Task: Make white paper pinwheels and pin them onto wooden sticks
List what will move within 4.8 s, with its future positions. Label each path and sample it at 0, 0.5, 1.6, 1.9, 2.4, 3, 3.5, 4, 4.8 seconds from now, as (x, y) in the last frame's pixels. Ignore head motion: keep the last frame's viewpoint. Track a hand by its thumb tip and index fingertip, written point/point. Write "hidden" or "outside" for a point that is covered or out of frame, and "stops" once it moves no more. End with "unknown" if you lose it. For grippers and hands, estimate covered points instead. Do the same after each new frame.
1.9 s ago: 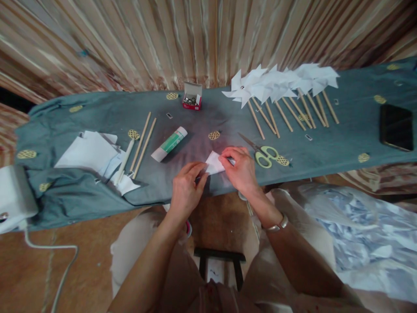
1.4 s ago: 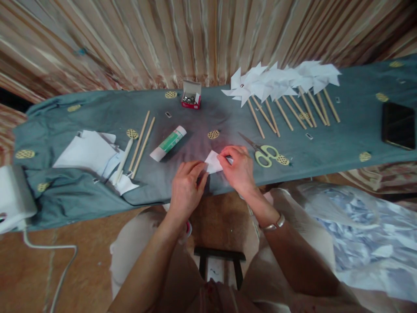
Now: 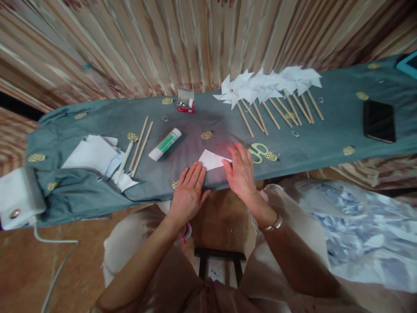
white paper square: (212, 160) (211, 162) (212, 161) (212, 166) (214, 168) (210, 169) (209, 169) (208, 167) (208, 165)
left hand: (208, 189)/(207, 168) (193, 193)/(194, 177) (212, 174)/(217, 163) (207, 172)/(211, 170) (205, 182)/(208, 176) (205, 184)/(208, 181) (204, 183)/(207, 180) (201, 179)/(201, 163) (222, 195)/(220, 171)
right hand: (225, 160)/(225, 148) (237, 158)/(229, 151) (218, 171)/(214, 170) (227, 172)/(214, 169) (228, 172)/(219, 174) (222, 176)/(215, 176) (219, 173)/(215, 174) (220, 164)/(218, 167) (218, 162)/(217, 166)

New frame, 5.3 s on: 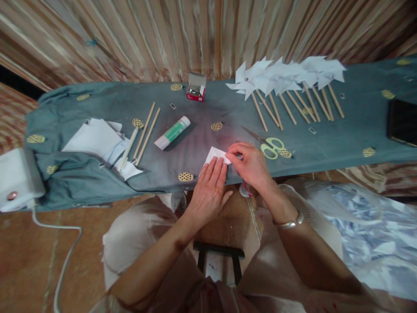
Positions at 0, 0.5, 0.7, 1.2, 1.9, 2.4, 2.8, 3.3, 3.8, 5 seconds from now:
white paper square: (217, 157) (219, 157) (219, 157) (219, 160) (217, 160) (219, 152) (219, 151) (208, 140) (196, 119) (208, 122)
scissors with pale green handles: (266, 144) (266, 144) (266, 144) (266, 144) (266, 144) (266, 144) (266, 144) (260, 143) (237, 149) (240, 165)
left hand: (232, 191)/(230, 164) (232, 192)/(229, 165) (232, 191)/(228, 166) (212, 193)/(212, 171) (200, 193)/(203, 175) (208, 160)/(202, 148) (219, 156)/(211, 167) (202, 142)/(198, 153) (192, 122)/(191, 128) (204, 124)/(202, 131)
right hand: (228, 154)/(227, 158) (226, 158)/(226, 150) (226, 159)/(227, 148) (237, 155)/(234, 149) (230, 160)/(227, 152) (237, 157)/(231, 154) (247, 147)/(239, 143) (265, 151)/(263, 141) (243, 158)/(238, 147) (236, 173)/(224, 170)

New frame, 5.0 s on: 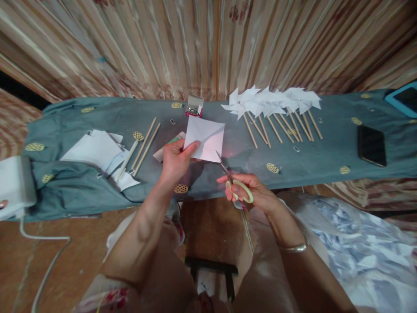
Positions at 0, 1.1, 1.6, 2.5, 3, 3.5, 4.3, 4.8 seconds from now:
white paper square: (205, 140) (206, 141) (206, 142) (212, 146) (214, 146) (215, 147) (208, 142) (218, 159)
scissors with pale green handles: (232, 180) (231, 182) (231, 183) (231, 181) (232, 181) (232, 180) (235, 183) (261, 157)
left hand: (201, 142)/(199, 147) (202, 145)/(200, 150) (204, 145)/(201, 150) (210, 148)/(206, 152) (212, 149)/(208, 153) (212, 150)/(209, 153) (205, 145)/(203, 147) (214, 161)/(208, 166)
right hand: (228, 187)/(218, 183) (225, 191)/(219, 186) (225, 192)/(220, 187) (224, 192)/(220, 186) (224, 191)/(221, 186) (223, 191)/(220, 186) (229, 194)/(226, 190) (242, 166)/(250, 155)

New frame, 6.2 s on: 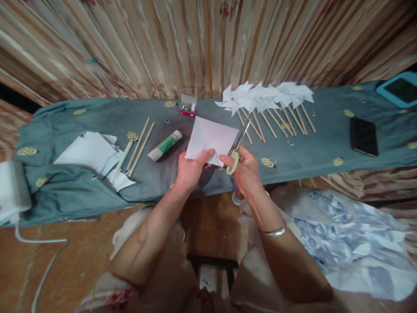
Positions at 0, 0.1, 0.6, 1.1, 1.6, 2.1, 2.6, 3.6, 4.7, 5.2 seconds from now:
white paper square: (212, 142) (210, 141) (195, 132) (197, 133) (197, 134) (196, 133) (200, 135) (202, 137) stops
scissors with pale green handles: (237, 151) (235, 151) (222, 174) (220, 175) (219, 175) (220, 175) (220, 173) stops
left hand: (216, 150)/(208, 154) (214, 149)/(207, 151) (200, 139)/(195, 141) (201, 141)/(196, 138) (202, 141)/(196, 137) (201, 141)/(197, 137) (204, 146)/(200, 142) (208, 148)/(203, 145) stops
right hand: (220, 153)/(225, 148) (219, 155)/(223, 150) (211, 183)/(214, 182) (209, 185)/(213, 183) (207, 185)/(213, 183) (208, 184)/(212, 182) (208, 185)/(213, 181) (207, 184)/(213, 180) stops

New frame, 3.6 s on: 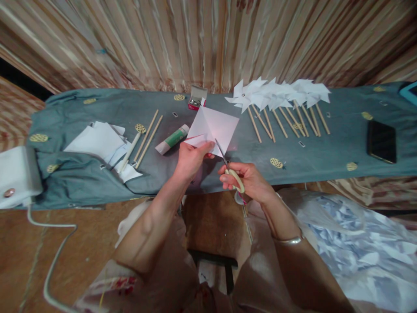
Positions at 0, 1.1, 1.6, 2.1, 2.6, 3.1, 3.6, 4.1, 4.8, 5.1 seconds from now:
white paper square: (212, 131) (216, 133) (215, 133) (203, 127) (235, 155) (237, 150) (247, 144) (249, 142) (228, 136) (215, 135)
scissors with pale green handles: (229, 169) (230, 168) (229, 168) (254, 157) (267, 135) (266, 137) (278, 136) (280, 134) (253, 138) (243, 139)
left hand: (218, 143)/(212, 140) (220, 145)/(216, 142) (220, 144)/(215, 140) (207, 137)/(202, 134) (228, 163)/(222, 162) (231, 157)/(230, 158) (230, 155)/(227, 158) (226, 153)/(225, 156) (231, 143)/(231, 144) (214, 132)/(213, 127)
right hand: (216, 180)/(221, 177) (216, 178)/(221, 177) (216, 177)/(220, 177) (242, 159)/(239, 162) (248, 144)/(253, 135) (244, 143)/(250, 137) (255, 138)/(260, 134) (258, 136)/(264, 134) (236, 132)/(241, 138) (232, 133)/(231, 138)

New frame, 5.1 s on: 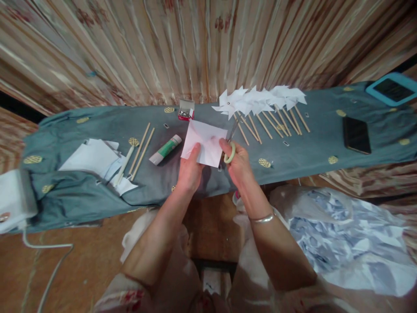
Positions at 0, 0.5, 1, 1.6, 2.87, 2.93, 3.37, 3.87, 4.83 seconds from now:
white paper square: (205, 143) (187, 134) (189, 135) (190, 136) (192, 138) (192, 138) (194, 139) (195, 140) (198, 141)
scissors with pale green handles: (230, 145) (216, 172) (215, 174) (215, 174) (214, 173) stops
left hand: (202, 141)/(203, 136) (183, 133)/(187, 133) (185, 134)/(190, 134) (185, 135)/(188, 133) (189, 137)/(191, 135) stops
right hand: (219, 141)/(219, 145) (208, 180)/(207, 179) (206, 182)/(206, 184) (204, 182)/(207, 184) (202, 186)/(208, 183) (202, 185)/(208, 183) (202, 184)/(208, 183) (202, 183)/(208, 182) (201, 182)/(209, 180)

